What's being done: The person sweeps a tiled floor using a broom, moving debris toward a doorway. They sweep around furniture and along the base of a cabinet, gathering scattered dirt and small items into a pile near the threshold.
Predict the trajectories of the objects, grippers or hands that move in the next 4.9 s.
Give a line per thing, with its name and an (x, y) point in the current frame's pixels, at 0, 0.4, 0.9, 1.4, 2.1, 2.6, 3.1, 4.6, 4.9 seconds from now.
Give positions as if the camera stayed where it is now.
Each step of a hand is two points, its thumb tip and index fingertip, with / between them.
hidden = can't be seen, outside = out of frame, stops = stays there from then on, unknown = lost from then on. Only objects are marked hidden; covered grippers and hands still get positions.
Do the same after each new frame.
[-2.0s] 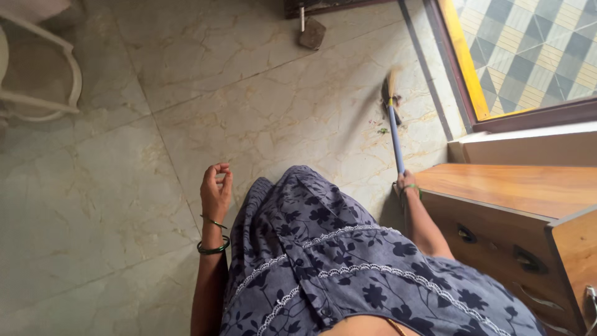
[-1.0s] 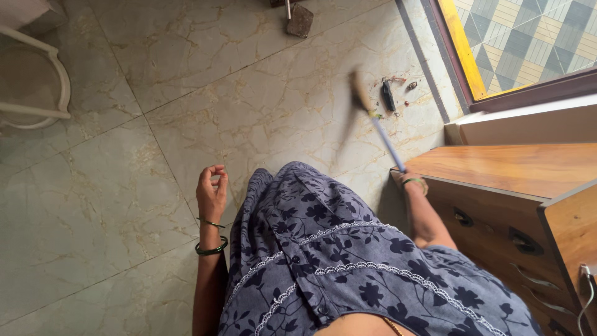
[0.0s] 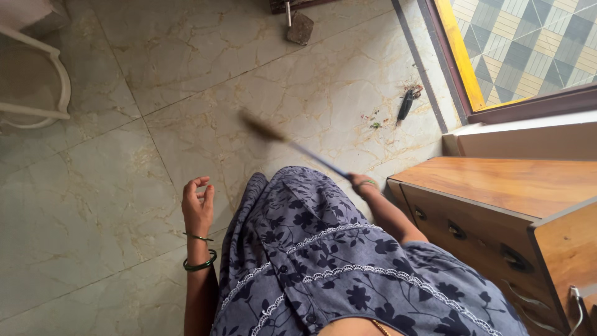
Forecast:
grass broom with blue handle: (299, 149) (390, 113) (236, 153) (333, 95) (172, 88) outside (108, 24) outside outside
left hand: (212, 185)/(207, 179) (217, 172)/(212, 165) (179, 150)/(176, 143) (95, 117)/(92, 110) (66, 73)/(63, 68) (65, 13)/(61, 9) outside outside outside
right hand: (351, 180)/(345, 176) (399, 160)/(402, 157) (279, 153)/(282, 153) (331, 129)/(336, 133) (213, 84)/(219, 84) (250, 2)/(257, 5) (148, 11)/(160, 14) outside outside

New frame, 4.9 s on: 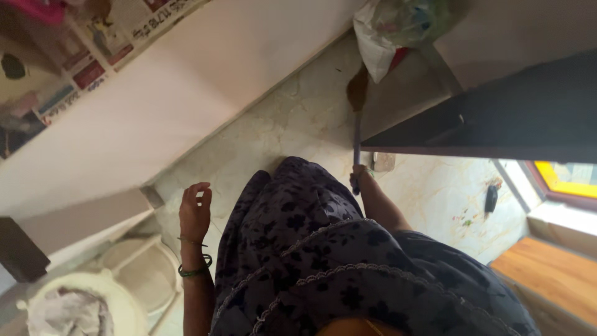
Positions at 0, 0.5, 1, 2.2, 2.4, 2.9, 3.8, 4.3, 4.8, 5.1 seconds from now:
grass broom with blue handle: (357, 131) (351, 137) (385, 109) (404, 111) (413, 106) (409, 99) (323, 163) (345, 224) (390, 253) (436, 268)
left hand: (208, 190)/(207, 183) (173, 167)/(172, 162) (200, 144)/(199, 139) (196, 154)/(196, 147) (189, 163)/(187, 157) (223, 140)/(222, 133) (226, 161)/(226, 153) (300, 179)/(299, 172) (369, 219)/(370, 211) (402, 220)/(402, 212)
right hand: (345, 180)/(351, 175) (338, 182)/(346, 181) (370, 143)/(376, 145) (380, 142)/(385, 144) (389, 134)/(393, 136) (383, 121)/(387, 122) (327, 212)/(329, 217) (367, 274)/(367, 271) (396, 312)/(397, 310) (422, 316)/(423, 318)

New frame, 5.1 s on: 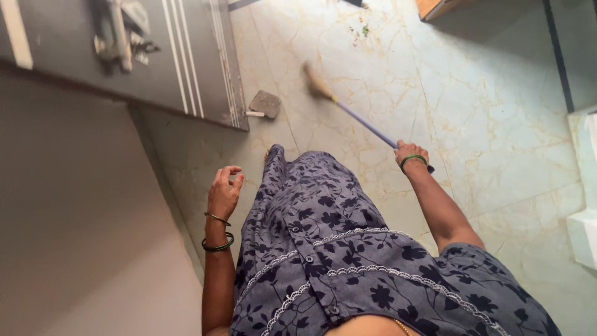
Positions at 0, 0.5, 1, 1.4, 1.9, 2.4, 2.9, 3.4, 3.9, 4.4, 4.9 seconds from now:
grass broom with blue handle: (354, 117) (423, 143) (348, 75) (405, 87) (410, 79) (405, 61) (511, 136) (429, 54) (425, 22) (409, 12) (405, 25)
left hand: (241, 176)/(238, 171) (240, 114)/(239, 108) (240, 90)/(239, 84) (240, 73)/(240, 68) (289, 32)/(286, 28) (305, 28)/(300, 25) (324, 18)/(320, 15) (319, 27)/(315, 24) (299, 47)/(295, 45) (292, 55)/(287, 52) (286, 45)/(282, 42)
right hand: (394, 151)/(400, 148) (405, 173)/(407, 178) (355, 120)/(360, 122) (404, 141)/(410, 147) (412, 117)/(412, 119) (429, 127)/(436, 133) (481, 162)/(475, 166) (425, 95)/(425, 99) (419, 61)/(422, 63) (409, 54)/(409, 58) (400, 73)/(398, 79)

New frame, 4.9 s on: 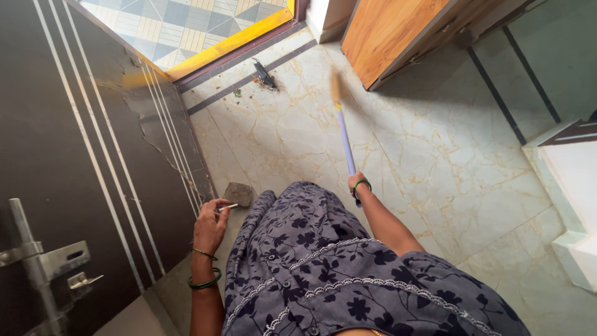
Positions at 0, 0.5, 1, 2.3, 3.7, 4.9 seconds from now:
grass broom with blue handle: (343, 131) (339, 142) (289, 145) (343, 84) (316, 148) (416, 183)
left hand: (227, 208)/(224, 202) (193, 220)/(191, 213) (193, 221)/(192, 213) (228, 158)/(224, 154) (210, 192)/(209, 185) (366, 181)/(365, 172)
right hand: (348, 173)/(348, 178) (333, 187)/(331, 190) (305, 192)/(306, 194) (365, 125)/(369, 123) (340, 207)/(344, 211) (414, 243)/(414, 247)

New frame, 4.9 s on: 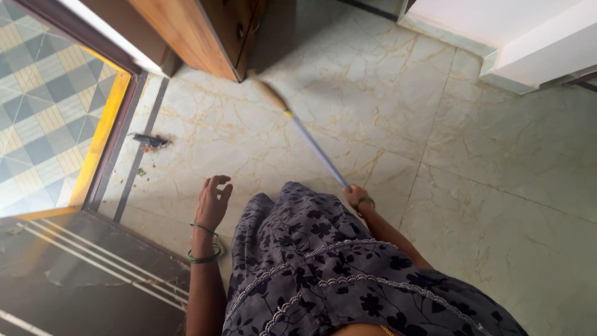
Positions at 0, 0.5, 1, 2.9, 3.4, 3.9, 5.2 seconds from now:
grass broom with blue handle: (307, 137) (383, 134) (298, 100) (302, 21) (305, 44) (295, 46) (328, 28)
left hand: (230, 187)/(227, 180) (243, 136)/(240, 130) (236, 55)/(233, 49) unknown
right hand: (341, 186)/(347, 187) (385, 171)/(388, 180) (350, 128)/(359, 136) (332, 49)/(331, 56) (352, 48)/(351, 49) (336, 58)/(336, 60) (377, 46)/(380, 51)

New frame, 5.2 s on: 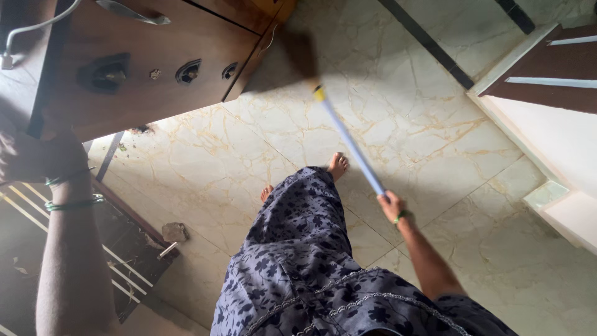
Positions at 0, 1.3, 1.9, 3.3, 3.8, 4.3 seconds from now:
grass broom with blue handle: (338, 124) (402, 114) (406, 3) outside outside (387, 40)
left hand: (49, 113)/(10, 120) (57, 101)/outside (62, 111)/outside (333, 183)/(311, 185) (332, 189)/(316, 185) (323, 243)/(313, 237)
right hand: (375, 192)/(380, 191) (434, 211)/(442, 208) (465, 113)/(471, 98) outside outside (460, 70)/(460, 65)

